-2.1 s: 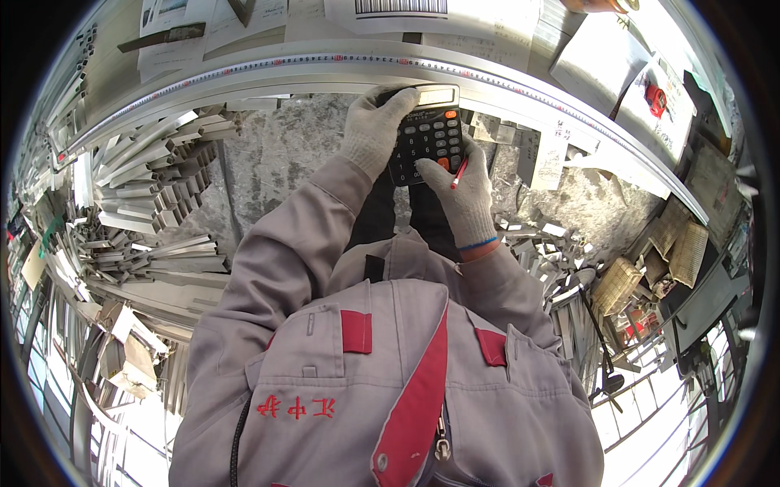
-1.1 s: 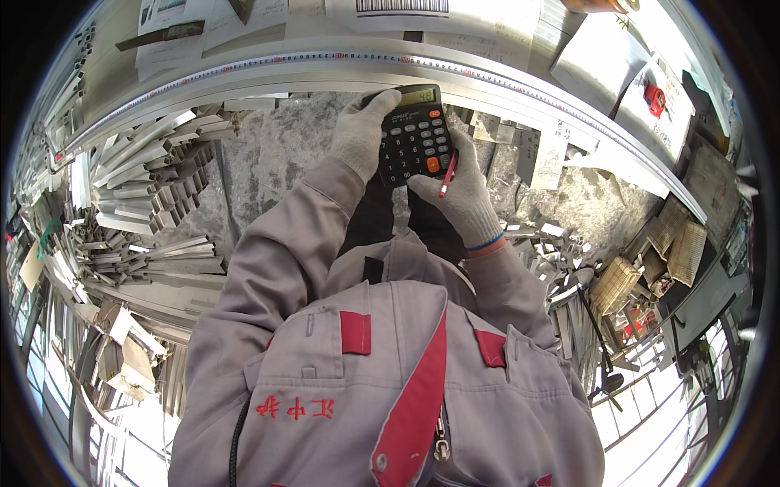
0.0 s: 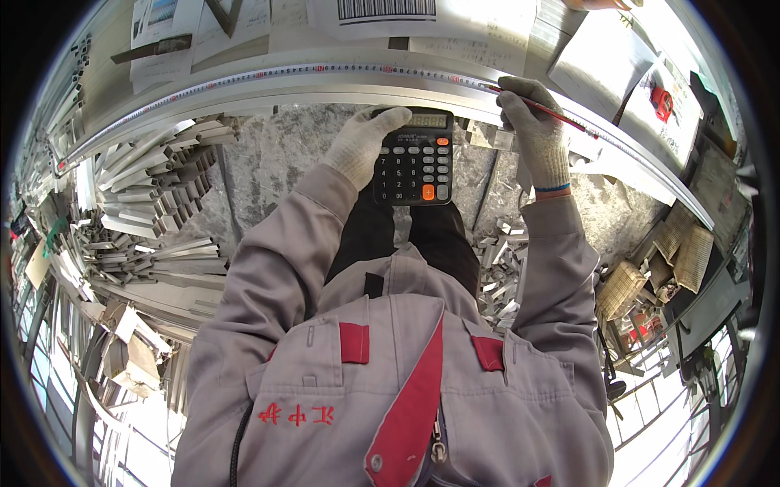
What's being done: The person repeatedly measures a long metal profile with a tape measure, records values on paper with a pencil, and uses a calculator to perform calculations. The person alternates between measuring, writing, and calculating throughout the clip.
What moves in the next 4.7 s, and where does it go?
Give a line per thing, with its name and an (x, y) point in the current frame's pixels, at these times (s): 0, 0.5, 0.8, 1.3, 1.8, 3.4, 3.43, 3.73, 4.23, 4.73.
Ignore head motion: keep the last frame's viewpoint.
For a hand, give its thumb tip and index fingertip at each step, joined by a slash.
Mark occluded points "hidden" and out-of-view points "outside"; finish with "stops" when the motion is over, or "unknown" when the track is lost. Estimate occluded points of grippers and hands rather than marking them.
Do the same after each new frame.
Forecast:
red pencil: (545, 111) (516, 79) (511, 77) (512, 79) (512, 81) (531, 142) (529, 149) (498, 197) (479, 196) (455, 184)
left hand: (405, 113)/(410, 108) (420, 114)/(421, 112) (423, 118)/(423, 117) (423, 122)/(422, 122) (425, 122)/(423, 124) (414, 125)/(414, 127) (414, 124)/(414, 126) (413, 115)/(417, 114) (417, 109)/(421, 104) (413, 108)/(415, 105)
right hand: (506, 93)/(500, 83) (473, 73)/(470, 72) (466, 70)/(465, 69) (466, 72)/(465, 71) (466, 72)/(465, 69) (493, 99)/(491, 89) (496, 106)/(492, 95) (472, 166)/(466, 155) (447, 175)/(444, 163) (417, 176)/(448, 155)

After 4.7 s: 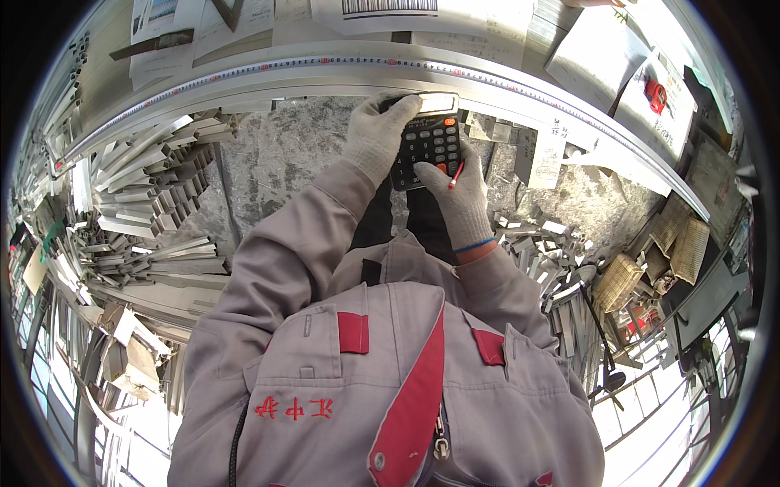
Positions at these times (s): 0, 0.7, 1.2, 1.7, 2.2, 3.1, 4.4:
black calculator with orange keys: (425, 140) (419, 138) (412, 144) (429, 144) (443, 146) (444, 152) (442, 155)
red pencil: (457, 174) (436, 180) (478, 190) (558, 153) (552, 99) (529, 81) (529, 94)
left hand: (417, 100)/(417, 97) (399, 99)/(401, 98) (397, 104)/(399, 101) (417, 99)/(422, 99) (437, 104)/(439, 100) (441, 109)/(440, 112) (438, 112)/(438, 112)
right hand: (420, 166)/(450, 146) (406, 184)/(454, 141) (444, 175)/(442, 152) (529, 123)/(520, 98) (518, 79)/(510, 73) (489, 70)/(487, 68) (493, 78)/(493, 74)

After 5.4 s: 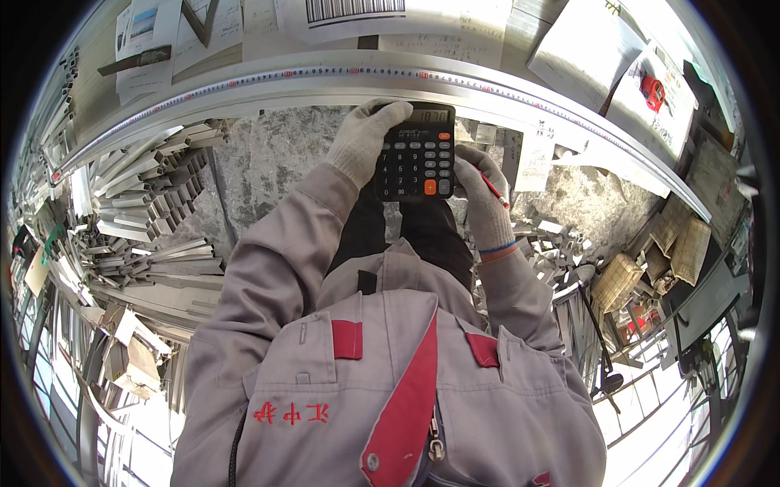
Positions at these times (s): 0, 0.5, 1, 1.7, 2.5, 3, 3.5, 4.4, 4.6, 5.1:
black calculator with orange keys: (416, 151) (414, 148) (411, 141) (388, 142) (407, 156) (443, 176) (447, 182) (438, 186) stops
red pencil: (492, 190) (470, 187) (431, 168) (437, 181) (547, 158) (528, 86) (526, 89) (526, 90) (526, 89) (530, 101)
left hand: (406, 109)/(410, 107) (409, 105)/(411, 100) (397, 102)/(397, 100) (369, 99)/(374, 99) (396, 104)/(405, 104) (439, 126)/(444, 125) (448, 134)/(450, 137) (443, 144)/(443, 145) stops
right hand: (461, 160)/(456, 150) (432, 168)/(437, 158) (393, 168)/(446, 146) (399, 185)/(422, 144) (515, 123)/(509, 99) (490, 77)/(485, 76) (487, 77)/(486, 78) (485, 78)/(486, 78) (485, 78)/(486, 77) (490, 82)/(489, 78)

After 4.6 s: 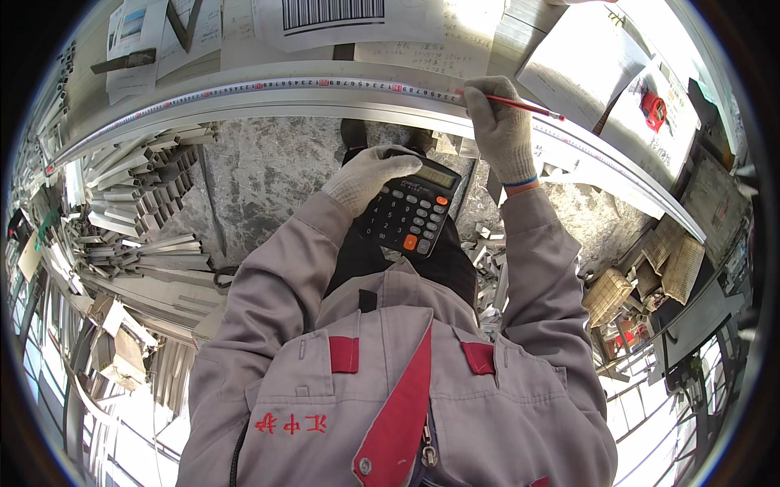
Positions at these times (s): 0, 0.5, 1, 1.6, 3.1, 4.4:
black calculator with orange keys: (411, 205) (408, 205) (405, 205) (400, 199) (374, 198) (408, 186)
red pencil: (512, 103) (516, 117) (504, 124) (519, 163) (462, 132) (490, 221)
left hand: (416, 161)/(418, 161) (415, 164)/(415, 163) (412, 166)/(413, 167) (403, 156)/(403, 155) (346, 157)/(360, 156) (395, 130)/(405, 125)
right hand: (468, 91)/(469, 89) (473, 95)/(472, 90) (467, 100)/(468, 94) (496, 120)/(490, 110) (461, 125)/(450, 109) (446, 205)/(433, 194)

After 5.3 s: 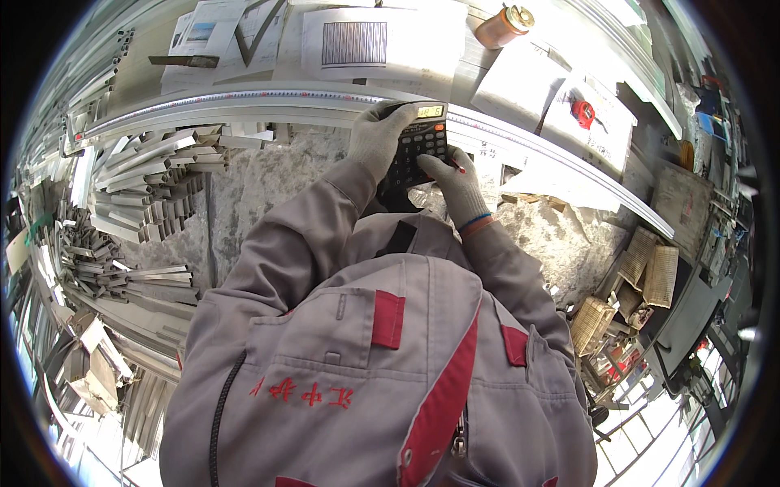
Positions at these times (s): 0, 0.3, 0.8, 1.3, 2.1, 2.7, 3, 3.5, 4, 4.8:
black calculator with orange keys: (417, 146) (418, 134) (406, 134) (404, 152) (418, 161) (423, 172) (420, 177) stops
red pencil: (457, 166) (444, 169) (473, 174) (493, 195) (498, 133) stops
left hand: (410, 107)/(414, 110) (398, 98)/(401, 102) (392, 98)/(396, 102) (399, 115)/(406, 120) (416, 127)/(418, 130) (423, 143)/(424, 145) (421, 148)/(419, 150) (421, 148)/(417, 155) stops
right hand: (422, 159)/(428, 152) (411, 172)/(450, 145) (440, 163)/(434, 152) (468, 171)/(461, 160) (471, 123)/(468, 121) (459, 119)/(458, 117) (459, 120)/(458, 119) (459, 120)/(459, 118) (462, 120)/(461, 117) (465, 118)/(464, 115)

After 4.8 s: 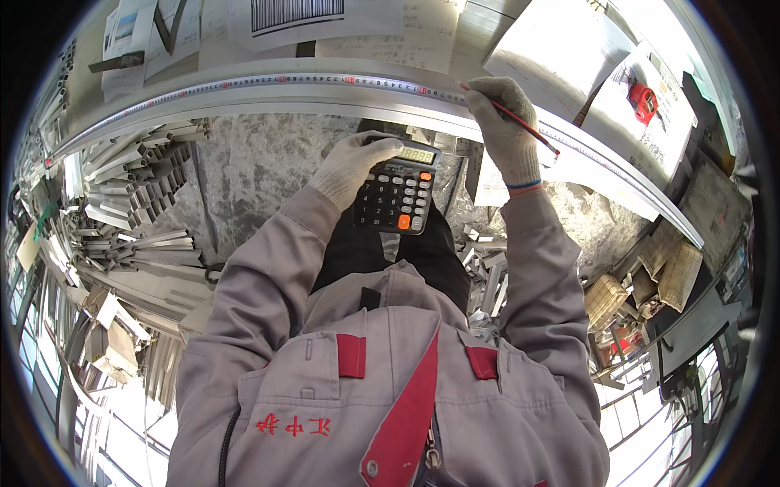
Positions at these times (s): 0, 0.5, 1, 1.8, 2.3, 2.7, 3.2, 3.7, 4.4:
black calculator with orange keys: (396, 185) (394, 189) (394, 189) (395, 168) (402, 161) (405, 160) (401, 158) (395, 164) (417, 179)
red pencil: (514, 118) (507, 129) (508, 127) (466, 208) (447, 198) (427, 188) (421, 200) (465, 218) (575, 172)
left hand: (398, 144)/(396, 145) (396, 148)/(395, 150) (395, 148)/(395, 151) (388, 124)/(394, 121) (387, 120)/(392, 115) (400, 119)/(404, 116) (382, 113)/(387, 111) (382, 116)/(392, 115) (413, 131)/(424, 127)
right hand: (471, 95)/(471, 90) (465, 102)/(466, 95) (467, 99)/(468, 93) (434, 191)/(430, 175) (412, 186)/(434, 166) (385, 187)/(439, 165) (385, 206)/(443, 160) (427, 204)/(422, 179) (537, 136)/(531, 126)

